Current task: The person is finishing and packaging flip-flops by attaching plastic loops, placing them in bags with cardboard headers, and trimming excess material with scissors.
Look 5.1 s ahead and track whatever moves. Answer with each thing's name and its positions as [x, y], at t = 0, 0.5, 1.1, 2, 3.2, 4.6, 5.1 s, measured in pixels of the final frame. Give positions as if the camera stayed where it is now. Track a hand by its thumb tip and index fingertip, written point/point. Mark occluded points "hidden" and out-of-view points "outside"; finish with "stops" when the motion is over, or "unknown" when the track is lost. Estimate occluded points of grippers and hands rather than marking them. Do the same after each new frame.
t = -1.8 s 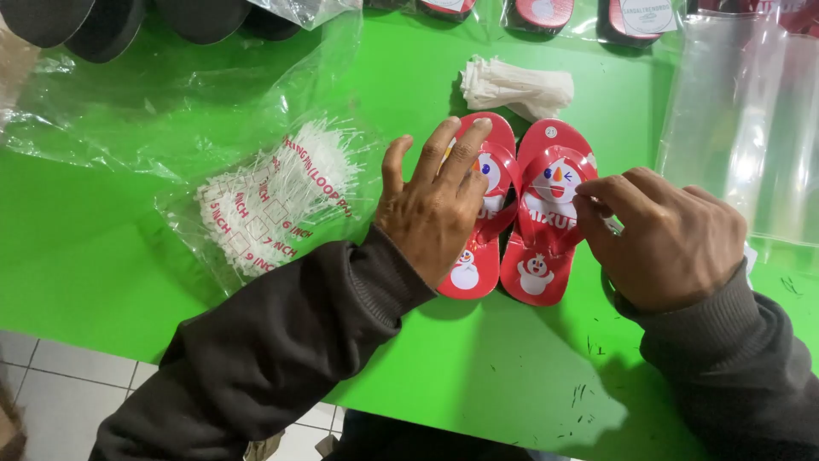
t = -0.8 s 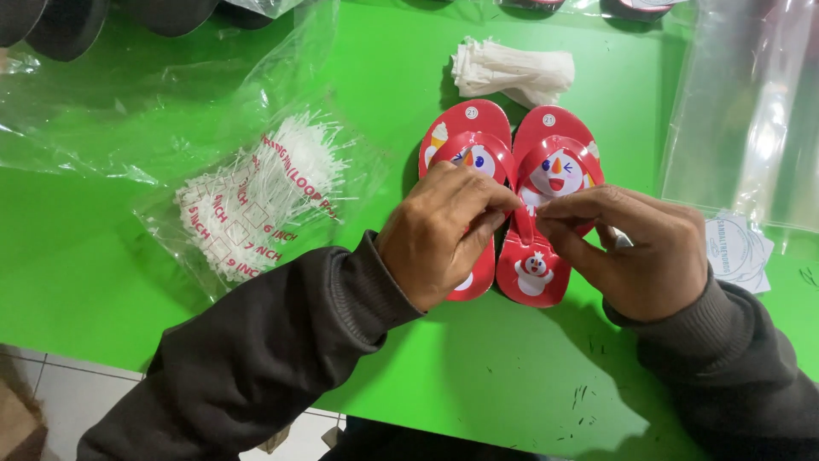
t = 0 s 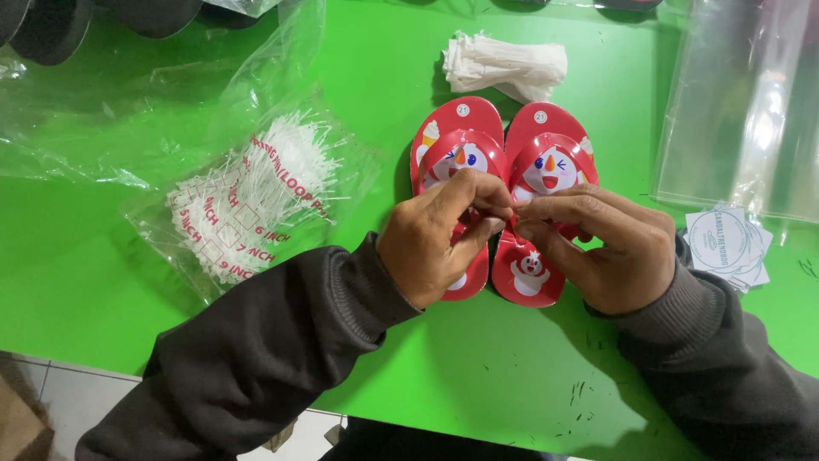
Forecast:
thin plastic loop pin: [514, 215] [516, 207] [612, 169] [565, 220] [559, 206] [515, 194] [511, 194]
left hand: [495, 214]/[503, 205] [451, 182]/[465, 184] [468, 197]/[474, 175] [478, 203]/[481, 163] [452, 165]/[455, 176] [474, 158]/[481, 173] [440, 155]/[441, 174]
right hand: [526, 225]/[526, 213] [530, 220]/[528, 210] [633, 176]/[654, 182] [588, 209]/[584, 219] [570, 200]/[574, 206] [529, 200]/[544, 166] [531, 196]/[531, 182]

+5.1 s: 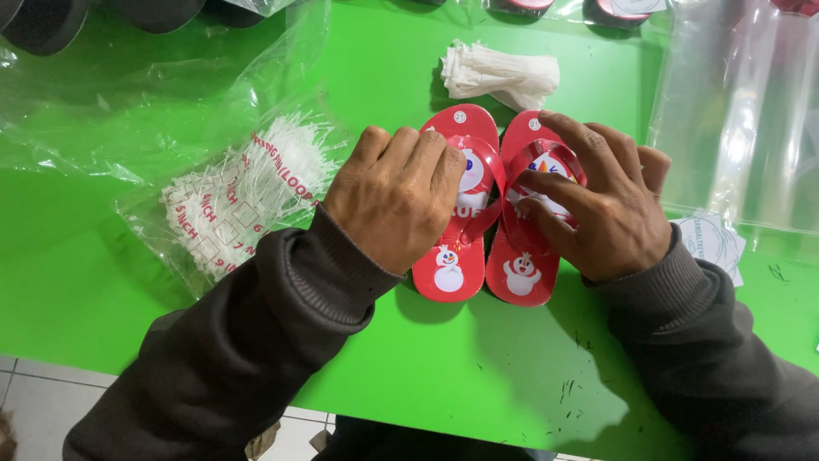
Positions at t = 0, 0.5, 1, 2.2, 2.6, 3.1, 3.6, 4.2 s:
thin plastic loop pin: [505, 196] [513, 195] [516, 192] [515, 199] [508, 203] [510, 205] [513, 212] [507, 212]
left hand: [439, 156]/[439, 174] [447, 153]/[442, 168] [448, 159]/[452, 168] [497, 196]/[511, 198] [496, 197]/[495, 191] [490, 199]/[494, 196] [484, 211]/[502, 210] [496, 203]/[505, 207]
right hand: [523, 199]/[523, 185] [551, 208]/[551, 177] [568, 183]/[570, 200] [526, 203]/[527, 198] [522, 210]/[525, 198] [519, 212]/[532, 196] [516, 216]/[524, 212] [510, 216]/[528, 206]

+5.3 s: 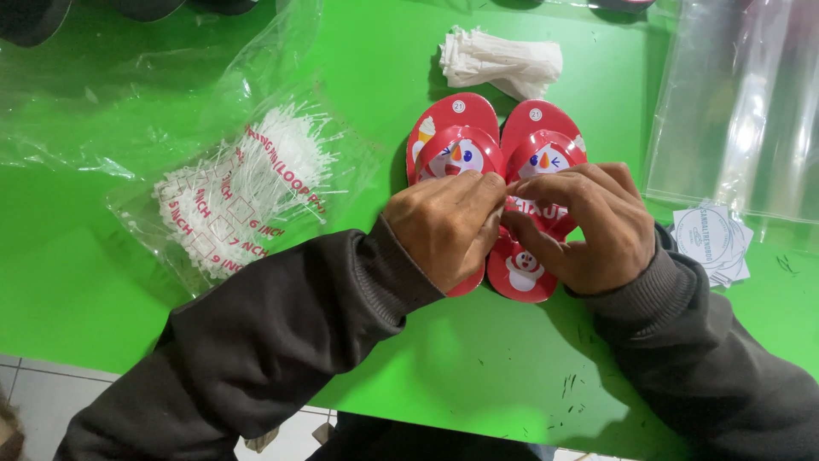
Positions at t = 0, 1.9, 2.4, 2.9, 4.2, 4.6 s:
red snowman flip-flop: [536, 200] [536, 200] [536, 200] [536, 200] [536, 200] [533, 224]
thin plastic loop pin: [504, 205] [495, 238] [495, 238] [495, 238] [495, 238] [513, 274]
clear bag with white header: hidden outside outside outside [527, 54] [520, 52]
left hand: [504, 205]/[501, 200] [483, 189]/[484, 195] [492, 196]/[491, 190] [488, 236]/[449, 139] [381, 104]/[426, 54] [381, 100]/[430, 55]

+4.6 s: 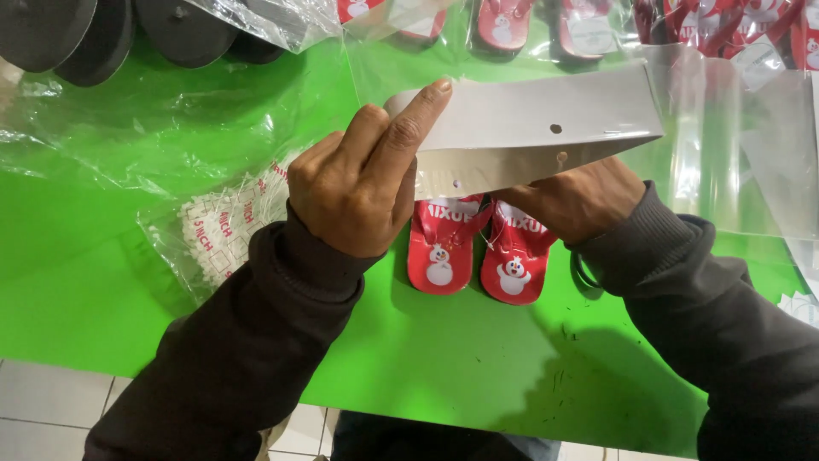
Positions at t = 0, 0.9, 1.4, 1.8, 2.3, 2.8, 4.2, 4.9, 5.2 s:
red snowman flip-flop: [447, 215] [539, 278] [577, 196] [575, 173] [536, 186] [536, 170] [521, 145] [506, 142] [493, 134]
red snowman flip-flop: [520, 228] [595, 390] [560, 301] [556, 251] [486, 241] [483, 230] [431, 194] [425, 184] [415, 164]
thin plastic loop pin: [505, 268] [549, 346] [563, 246] hidden hidden hidden hidden hidden hidden
clear bag with white header: [505, 83] [475, 108] [464, 109] [451, 127] [434, 130] [445, 124] [488, 155] [483, 181] [479, 182]
left hand: [401, 119]/[440, 86] [429, 160]/[475, 134] [450, 170]/[489, 145] [469, 188]/[502, 167] [463, 196]/[489, 167] [461, 190]/[490, 168] [553, 205]/[544, 219] [583, 281]/[566, 304] [572, 293]/[564, 317]
right hand: [485, 186]/[472, 140] [603, 333]/[596, 316] [592, 257]/[583, 237] [580, 225]/[587, 199] [529, 281]/[554, 200] [517, 298]/[539, 237] [523, 268]/[546, 226] [527, 245]/[525, 235] [505, 221]/[501, 209]

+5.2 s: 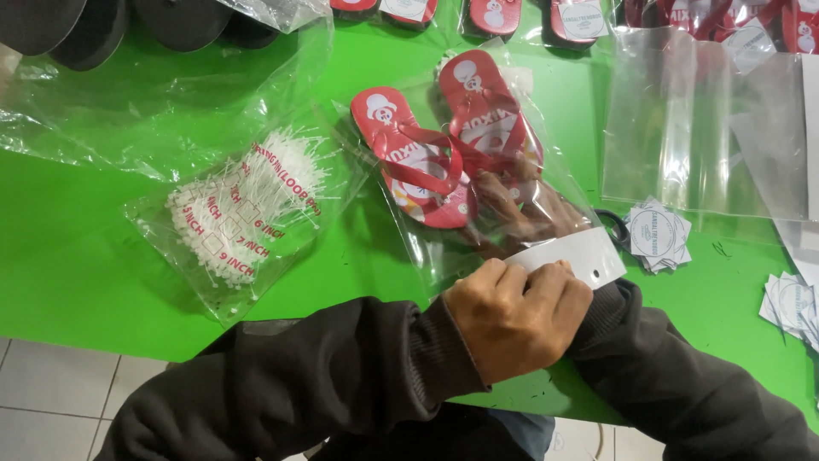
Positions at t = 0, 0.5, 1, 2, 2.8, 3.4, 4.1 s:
clear bag with white header: [473, 166] [470, 166] [470, 164] [474, 162] [477, 166] [461, 161] [452, 164]
square paper logo label: hidden hidden hidden [659, 241] [560, 329] [434, 126] [410, 121]
left hand: [563, 273]/[556, 297] [548, 259]/[529, 287] [539, 256]/[529, 273] [502, 274]/[513, 237] [525, 244]/[507, 266] [549, 261]/[540, 286] [539, 264]/[537, 291]
right hand: [501, 209]/[497, 197] [491, 202]/[483, 187] [477, 218]/[463, 188] [656, 253]/[634, 214] [581, 332]/[596, 306] [457, 136]/[467, 137] [429, 166]/[424, 159]

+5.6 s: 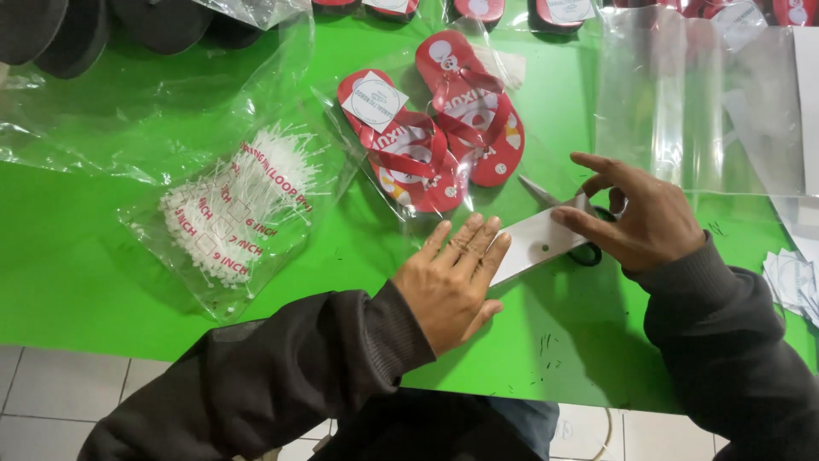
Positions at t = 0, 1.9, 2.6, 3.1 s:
red snowman flip-flop: [471, 109] [442, 152] [443, 171] [455, 134]
red snowman flip-flop: [401, 143] [556, 157] [554, 179] [550, 158]
clear bag with white header: [454, 154] [540, 115] [522, 153] [517, 126]
square paper logo label: [375, 100] [509, 222] [512, 239] [509, 227]
left hand: [502, 306]/[506, 236] outside/[399, 7] [427, 113]/[411, 75] outside/[402, 25]
right hand: [567, 217]/[579, 159] [715, 51]/[719, 35] [649, 130]/[636, 120] [579, 176]/[594, 86]

